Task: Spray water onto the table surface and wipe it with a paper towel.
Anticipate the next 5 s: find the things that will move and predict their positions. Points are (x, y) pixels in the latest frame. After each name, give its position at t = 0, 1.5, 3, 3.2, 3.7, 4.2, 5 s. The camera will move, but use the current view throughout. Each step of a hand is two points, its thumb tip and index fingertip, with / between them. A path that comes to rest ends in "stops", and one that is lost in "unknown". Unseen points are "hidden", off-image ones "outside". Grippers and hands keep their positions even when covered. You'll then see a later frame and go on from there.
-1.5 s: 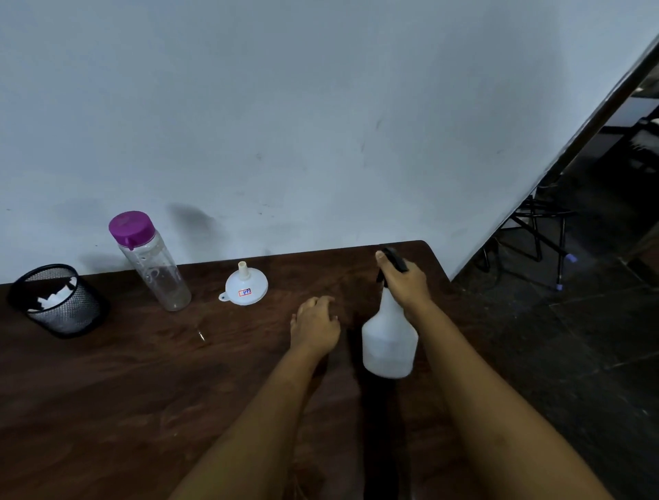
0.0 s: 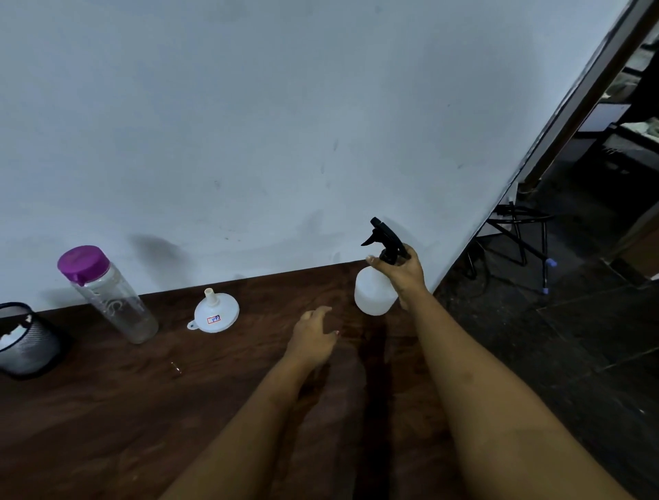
white paper towel: hidden hidden (162, 323) (247, 335) (323, 286) (327, 285) (316, 288)
left hand: (336, 328)/(330, 303) outside (148, 321)/(152, 302) (236, 330)/(235, 306) (283, 318)/(277, 297) (275, 318)/(277, 299) (260, 307)/(260, 296)
right hand: (367, 257)/(389, 246) (33, 345)/outside (184, 304)/(157, 301) (240, 312)/(225, 329) (306, 307)/(317, 306) (298, 290)/(315, 271) (287, 302)/(297, 279)

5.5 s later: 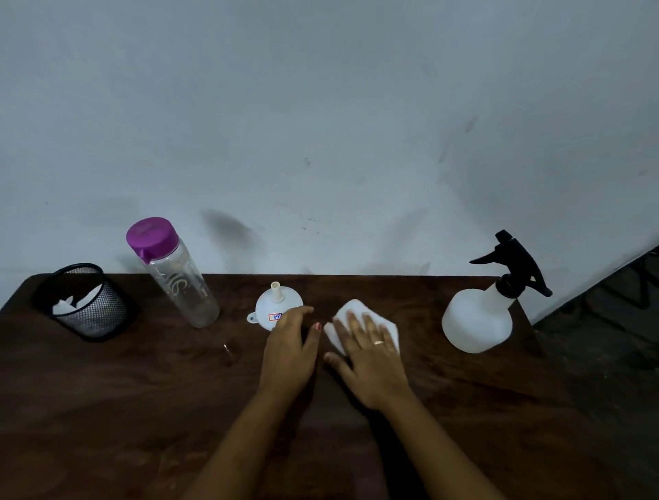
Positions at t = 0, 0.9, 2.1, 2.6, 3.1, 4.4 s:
white paper towel: (361, 326) (380, 300) (376, 301) (388, 315) (368, 333) (516, 395)
left hand: (316, 323)/(314, 308) (307, 333)/(294, 306) (289, 344)/(280, 321) (287, 350)/(281, 324) (290, 358)/(283, 333) (415, 326)/(412, 307)
right hand: (331, 354)/(336, 313) (343, 304)/(358, 279) (344, 307)/(359, 280) (356, 322)/(373, 294) (341, 353)/(352, 312) (508, 315)/(509, 327)

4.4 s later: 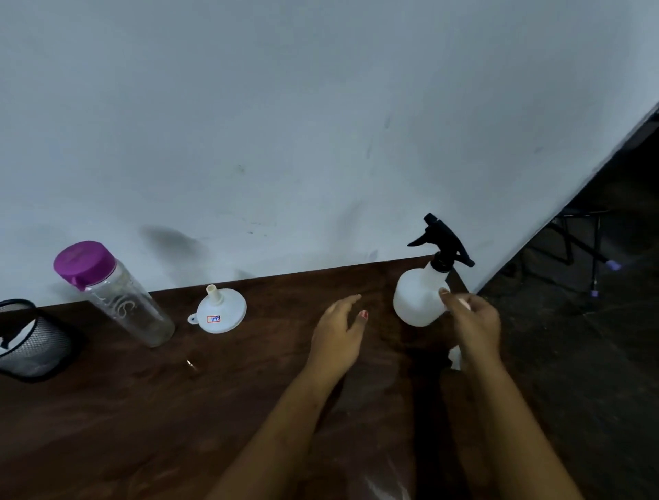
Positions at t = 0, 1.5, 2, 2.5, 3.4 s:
white paper towel: (455, 356) (346, 368) outside outside hidden
left hand: (364, 310)/(361, 293) (324, 388)/(326, 363) outside outside outside
right hand: (443, 287)/(444, 298) (354, 362)/(342, 335) outside outside outside

